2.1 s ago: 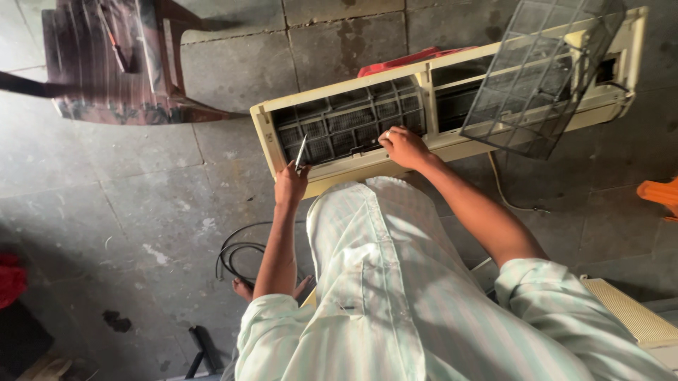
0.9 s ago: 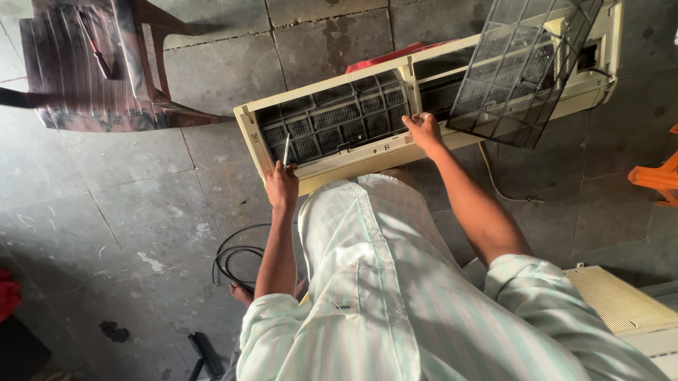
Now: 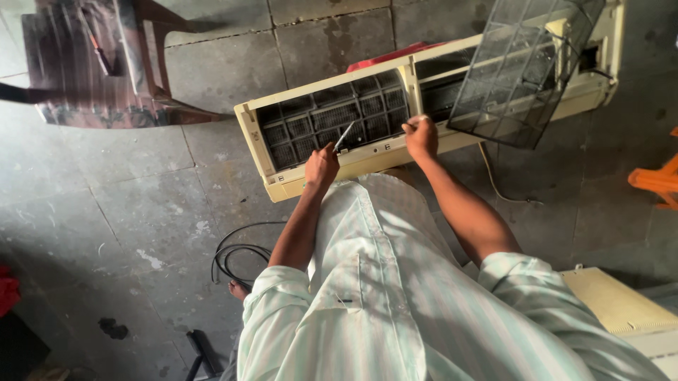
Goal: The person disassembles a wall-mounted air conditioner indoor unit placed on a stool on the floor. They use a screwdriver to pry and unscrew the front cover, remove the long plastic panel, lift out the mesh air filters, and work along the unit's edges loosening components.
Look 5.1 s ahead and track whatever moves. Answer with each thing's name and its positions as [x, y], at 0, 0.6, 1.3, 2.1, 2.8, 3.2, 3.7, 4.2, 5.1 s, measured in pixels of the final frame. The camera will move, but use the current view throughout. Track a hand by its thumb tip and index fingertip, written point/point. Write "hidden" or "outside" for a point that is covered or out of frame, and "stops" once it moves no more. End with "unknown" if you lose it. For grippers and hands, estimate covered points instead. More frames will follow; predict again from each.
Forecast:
green-handled screwdriver: [335, 149] [305, 173] [286, 176] [284, 172] [396, 148] [456, 145] [487, 157] [456, 125] [437, 139]
black mesh air filter: [524, 66] [524, 66] [524, 66] [524, 66] [524, 66] [534, 59] [527, 57] [513, 45] [503, 97]
left hand: [341, 143]/[338, 134] [318, 177]/[294, 149] [310, 183]/[279, 155] [304, 180]/[280, 156] [420, 142]/[398, 159] [490, 123]/[477, 139] [509, 131]/[506, 136] [474, 93]/[469, 95] [448, 115]/[433, 113]
right hand: [394, 112]/[404, 109] [380, 163]/[379, 123] [363, 159]/[360, 133] [301, 183]/[291, 159] [475, 124]/[479, 121] [610, 54]/[613, 48] outside outside [628, 48]/[620, 57]

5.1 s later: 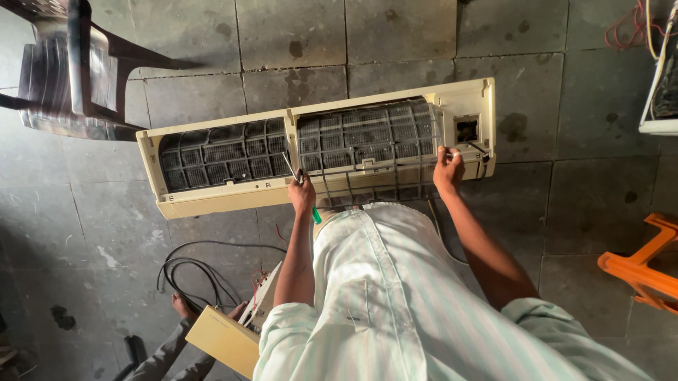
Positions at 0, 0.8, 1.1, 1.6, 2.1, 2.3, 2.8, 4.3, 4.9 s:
green-handled screwdriver: [299, 183] [286, 168] [288, 199] [288, 169] [308, 181] [313, 176] [327, 187] [324, 188] [335, 183]
black mesh air filter: [370, 155] [367, 142] [364, 141] [364, 131] stops
left hand: [306, 163]/[300, 160] [296, 141]/[299, 154] [302, 169]/[304, 180] [306, 147]/[303, 158] [312, 163]/[296, 159] [323, 168]/[310, 152] [339, 182]/[327, 153] [328, 190]/[318, 157] [348, 188]/[331, 151]
right hand: [437, 126]/[442, 133] [428, 95]/[436, 98] [428, 124]/[438, 115] [425, 112]/[429, 106] [402, 157]/[403, 145] [400, 161]/[402, 146] [388, 173]/[398, 140] [400, 187]/[403, 148] [400, 188]/[408, 148]

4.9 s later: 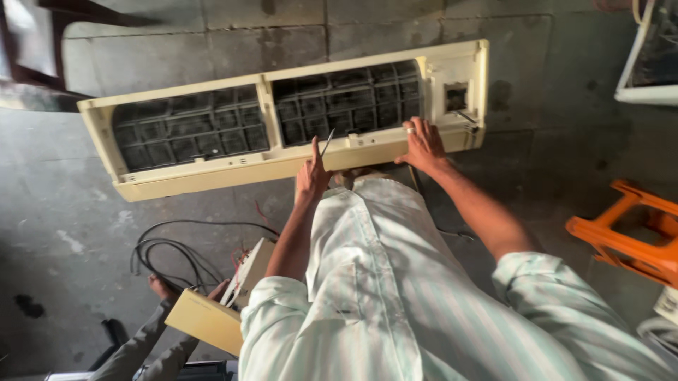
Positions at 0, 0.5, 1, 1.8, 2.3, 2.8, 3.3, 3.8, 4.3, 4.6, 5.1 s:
green-handled screwdriver: [319, 159] [346, 143] [347, 143] [345, 147] [347, 144] [333, 149] [334, 163] [320, 211] [327, 264] [363, 309] [420, 321]
left hand: [334, 164]/[314, 122] [370, 143]/[349, 115] [362, 134]/[351, 114] [363, 160]/[351, 116] [365, 157]/[349, 119] [351, 156]/[340, 123] [347, 170]/[337, 135] [336, 208]/[325, 199] [337, 261]/[330, 260] [363, 301]/[367, 302] [406, 322]/[416, 313]
right hand: [390, 162]/[399, 118] [387, 134]/[402, 106] [407, 92]/[411, 103] [387, 155]/[395, 115] [399, 152]/[392, 119] [398, 148]/[392, 119] [390, 157]/[395, 119] [392, 156]/[396, 128] [386, 160]/[392, 134] [387, 209]/[388, 185] [367, 245]/[362, 234]

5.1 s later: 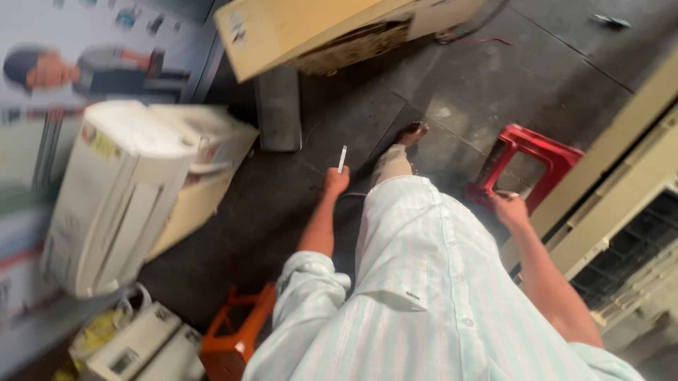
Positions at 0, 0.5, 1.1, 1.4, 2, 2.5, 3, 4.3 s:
green-handled screwdriver: [339, 171] [338, 218] [408, 189] [422, 194] [419, 198] [433, 214] [424, 272] outside
left hand: [351, 158]/[346, 171] [342, 193]/[355, 214] [417, 169]/[415, 199] [433, 183]/[429, 203] [435, 190]/[440, 187] [451, 190]/[460, 213] [429, 282]/[438, 289] outside
right hand: [485, 188]/[489, 185] [413, 182]/[411, 181] [406, 164]/[384, 168] [426, 172]/[409, 173] [417, 173]/[402, 176] [446, 219]/[431, 213] [405, 292]/[417, 279] outside

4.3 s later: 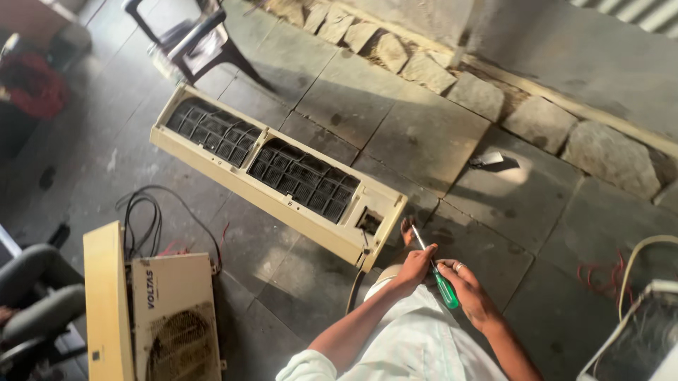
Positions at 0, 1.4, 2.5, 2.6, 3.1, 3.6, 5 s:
green-handled screwdriver: [432, 266] [405, 113] [359, 159] [357, 169] [352, 184] [347, 180] [352, 191]
left hand: [433, 244]/[432, 264] [383, 114]/[398, 114] [349, 166]/[356, 155] [347, 176]/[354, 165] [341, 190]/[345, 182] [338, 187]/[343, 181] [343, 196]/[347, 195]
right hand: [444, 267]/[436, 265] [405, 46]/[401, 54] [309, 145]/[304, 145] [309, 153]/[305, 152] [316, 162]/[313, 162] [323, 170]/[317, 170] [321, 172]/[317, 174]

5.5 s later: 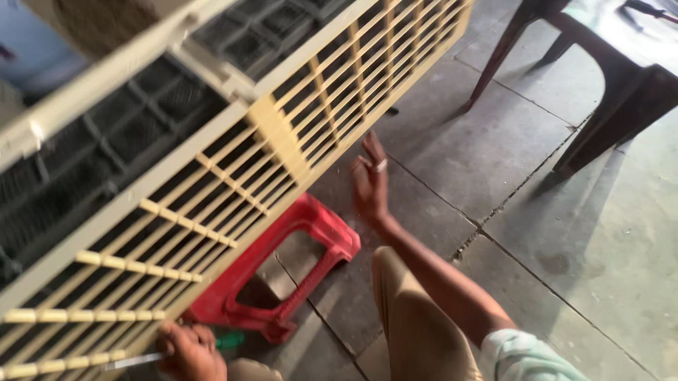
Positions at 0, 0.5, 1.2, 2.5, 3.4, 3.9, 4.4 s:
green-handled screwdriver: [172, 353] [187, 343] [176, 351] [190, 343] hidden hidden hidden
left hand: [163, 326]/[180, 335] [147, 309]/[161, 313] [163, 318]/[178, 331] [179, 312]/[191, 319] unknown
right hand: [354, 160]/[360, 139] [444, 33]/[415, 48] [377, 106]/[370, 111] [360, 150]/[358, 139] [326, 279]/[338, 266] unknown

